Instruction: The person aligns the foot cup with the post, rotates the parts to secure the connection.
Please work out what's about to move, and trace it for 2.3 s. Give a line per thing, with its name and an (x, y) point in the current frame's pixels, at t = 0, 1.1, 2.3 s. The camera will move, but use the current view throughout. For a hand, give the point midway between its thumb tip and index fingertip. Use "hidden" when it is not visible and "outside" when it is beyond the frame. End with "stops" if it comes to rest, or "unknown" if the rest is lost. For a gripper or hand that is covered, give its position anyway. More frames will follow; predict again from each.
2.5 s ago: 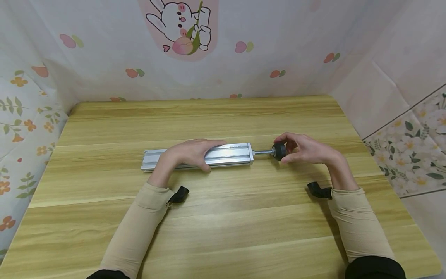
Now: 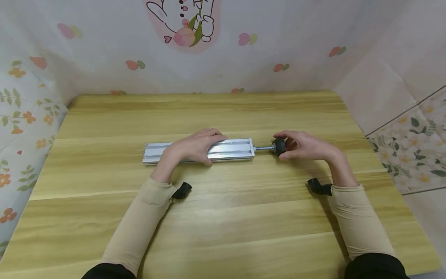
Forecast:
right hand: (279, 147) (285, 127) (284, 128)

